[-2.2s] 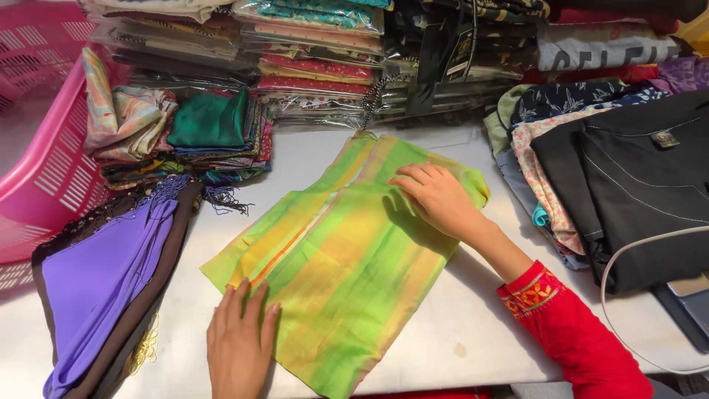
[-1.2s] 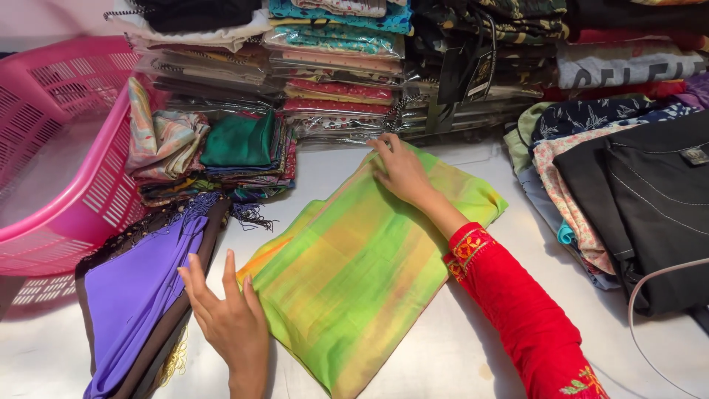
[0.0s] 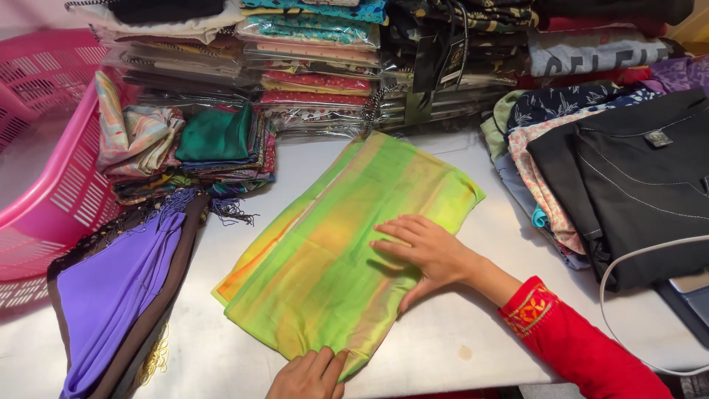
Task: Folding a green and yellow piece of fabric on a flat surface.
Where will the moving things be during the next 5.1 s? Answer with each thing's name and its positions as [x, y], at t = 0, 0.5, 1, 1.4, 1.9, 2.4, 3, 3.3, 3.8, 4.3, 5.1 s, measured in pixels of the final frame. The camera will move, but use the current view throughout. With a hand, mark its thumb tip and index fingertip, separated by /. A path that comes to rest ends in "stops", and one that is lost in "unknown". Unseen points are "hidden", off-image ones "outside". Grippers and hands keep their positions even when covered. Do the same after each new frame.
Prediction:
green and yellow fabric: [350, 253] [363, 270] [384, 220] [405, 253] [405, 258] [400, 238] [399, 245] [400, 243] [396, 239] [401, 242] [391, 272]
left hand: [333, 379]/[341, 351] [363, 281]/[372, 263] [289, 207]/[323, 216] [354, 301]/[334, 247] [338, 237]/[324, 211] [377, 234]/[375, 210] [351, 233]/[336, 196] [392, 251]/[386, 224] [410, 284]/[421, 268] [417, 270]/[414, 247] [433, 228]/[485, 203]
right hand: [401, 311]/[374, 241] [414, 356]/[382, 340] [451, 222]/[443, 221] [473, 254]/[493, 209] [457, 224]/[476, 185] [432, 217]/[440, 175] [421, 235]/[436, 191] [422, 236]/[437, 192] [424, 232]/[437, 191] [452, 230]/[479, 202] [437, 262]/[444, 234]

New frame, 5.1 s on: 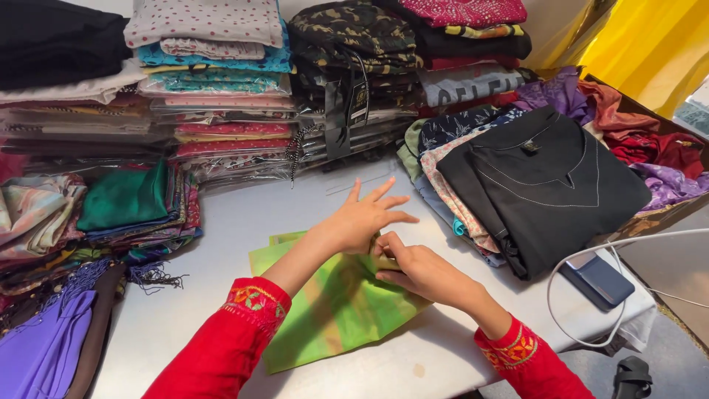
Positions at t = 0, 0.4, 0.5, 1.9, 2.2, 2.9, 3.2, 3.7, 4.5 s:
green and yellow fabric: [338, 297] [326, 242] [327, 200] [350, 293] [349, 292] [353, 297] [339, 266] [335, 263] [330, 247]
left hand: [371, 246]/[413, 215] [311, 170]/[319, 169] [292, 143]/[303, 144] [315, 321]/[317, 302] [325, 305]/[334, 274] [300, 310]/[313, 298] [287, 298]/[303, 280] [294, 294]/[291, 286] [269, 267]/[255, 251]
right hand: [378, 278]/[380, 250] [380, 206]/[374, 170] [378, 164]/[371, 146] [409, 307]/[384, 278] [405, 311]/[381, 282] [395, 295]/[379, 281] [390, 242]/[379, 241] [388, 240]/[378, 240] [381, 225]/[387, 197]

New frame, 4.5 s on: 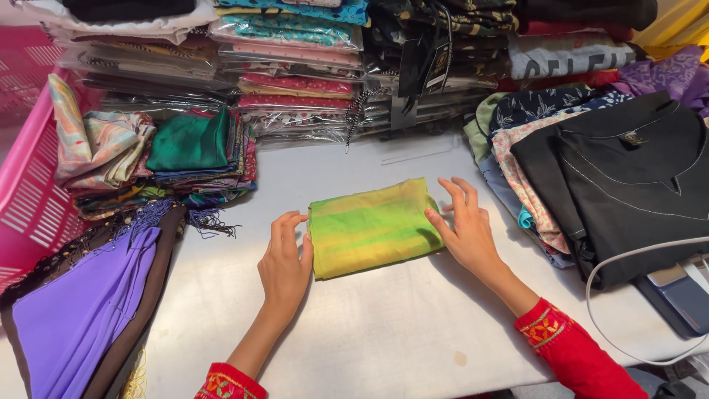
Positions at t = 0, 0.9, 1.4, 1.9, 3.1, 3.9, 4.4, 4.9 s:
green and yellow fabric: [373, 228] [379, 230] [371, 225] [368, 243] [376, 246] [383, 242] [346, 257] [345, 260]
left hand: [309, 239]/[297, 221] [377, 250]/[334, 201] [382, 254]/[379, 245] [349, 233]/[350, 239] [372, 297]/[367, 229] [381, 329]/[369, 277] [380, 325]/[365, 288] [378, 338]/[361, 317]
right hand: [430, 213]/[440, 183] [397, 216]/[395, 184] [397, 211]/[397, 176] [400, 225]/[392, 215] [417, 246]/[411, 177] [423, 223]/[404, 197] [318, 252]/[300, 219] [334, 271]/[317, 237]

